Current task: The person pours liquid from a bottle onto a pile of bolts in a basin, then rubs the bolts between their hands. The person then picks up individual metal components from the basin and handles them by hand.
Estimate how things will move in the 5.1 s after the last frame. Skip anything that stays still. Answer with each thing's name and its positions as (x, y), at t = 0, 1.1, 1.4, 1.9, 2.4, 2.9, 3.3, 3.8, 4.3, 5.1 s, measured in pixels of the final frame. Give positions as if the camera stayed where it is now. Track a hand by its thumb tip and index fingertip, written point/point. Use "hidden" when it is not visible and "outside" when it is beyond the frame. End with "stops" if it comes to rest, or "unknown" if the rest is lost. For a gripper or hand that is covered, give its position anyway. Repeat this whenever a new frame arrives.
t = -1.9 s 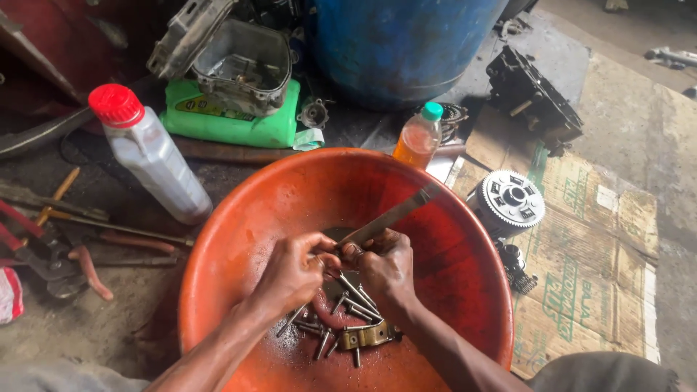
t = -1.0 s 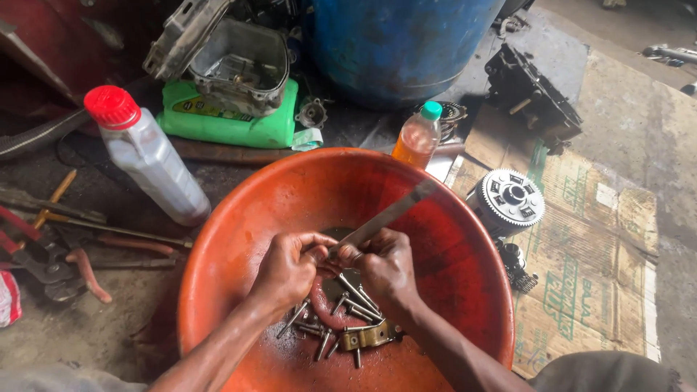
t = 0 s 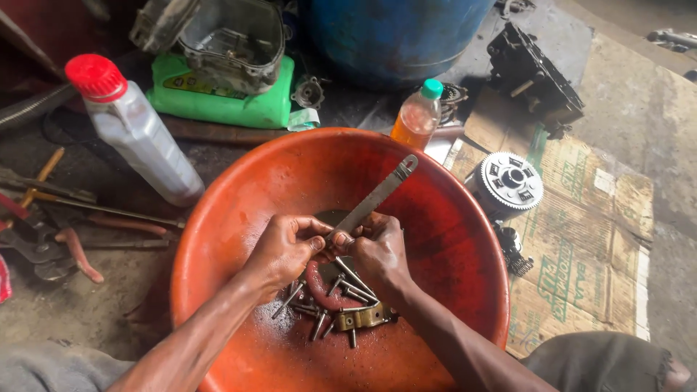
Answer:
flat metal saw blade: (372, 199) (381, 210) (377, 214) (372, 220) (365, 216) (322, 223) stops
small metal fitting: (327, 242) (331, 239) (333, 247) (331, 247) (324, 253) (323, 274) (321, 271) (319, 256) (320, 256) (322, 262)
left hand: (325, 240)/(339, 237) (327, 244)/(335, 240) (328, 252)/(336, 247) (330, 254)/(334, 246) (322, 256)/(333, 250) (315, 278)/(328, 270) (324, 278)/(329, 265) (307, 270)/(326, 260) (309, 269)/(327, 257) (309, 278)/(326, 252)
right hand: (340, 234)/(341, 237) (345, 222)/(341, 225) (346, 235)/(342, 235) (343, 239)/(345, 239) (342, 242)/(338, 240) (372, 250)/(370, 213) (371, 243)/(370, 238) (338, 268)/(340, 246) (344, 271)/(341, 250) (342, 279)/(337, 248)

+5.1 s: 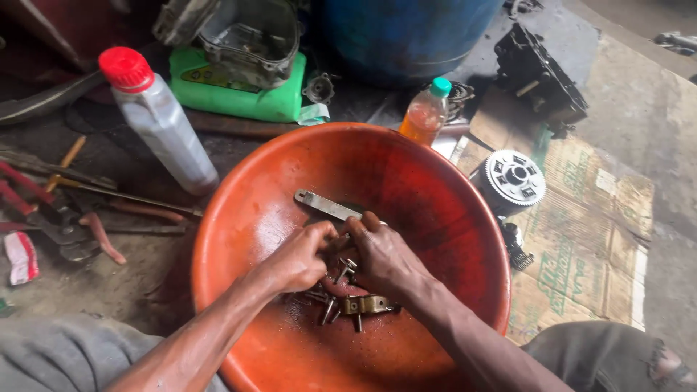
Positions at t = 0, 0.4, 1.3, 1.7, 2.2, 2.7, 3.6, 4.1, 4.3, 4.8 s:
left hand: (319, 262)/(335, 239) (318, 262)/(331, 246) (329, 267)/(331, 255) (322, 261)/(325, 259) (341, 261)/(337, 255) (333, 256)/(345, 243) (328, 243)/(334, 237) (328, 247)/(346, 239) (316, 257)/(344, 229) (326, 235)/(339, 229)
right hand: (350, 262)/(346, 233) (374, 239)/(373, 225) (345, 242)/(354, 246) (344, 243)/(356, 244) (351, 231)/(363, 235) (363, 237)/(378, 237) (364, 248)/(355, 242) (359, 232)/(354, 230) (361, 244)/(361, 239) (370, 226)/(366, 219)

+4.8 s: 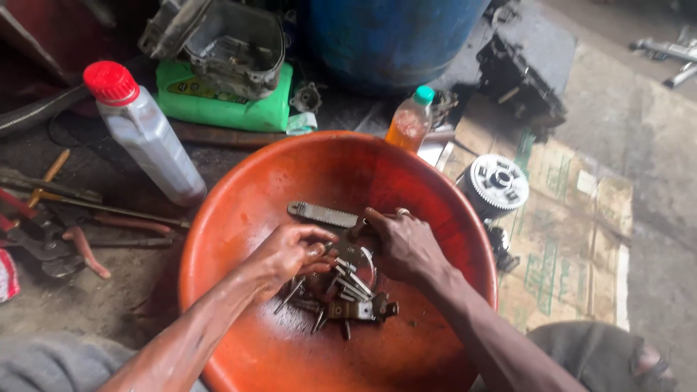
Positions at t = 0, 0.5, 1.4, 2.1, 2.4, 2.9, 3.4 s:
flat metal saw blade: (326, 216) (326, 216) (326, 216) (366, 201) (377, 187) (338, 205) (365, 210)
left hand: (321, 247)/(334, 241) (316, 253)/(332, 244) (322, 257)/(330, 249) (332, 260)/(335, 246) (325, 260)/(328, 250) stops
right hand: (364, 238)/(360, 231) (365, 249)/(366, 238) (357, 239)/(363, 218) (343, 234)/(344, 228) (359, 225)/(367, 214) (359, 236)/(358, 226) (356, 248)/(365, 217)

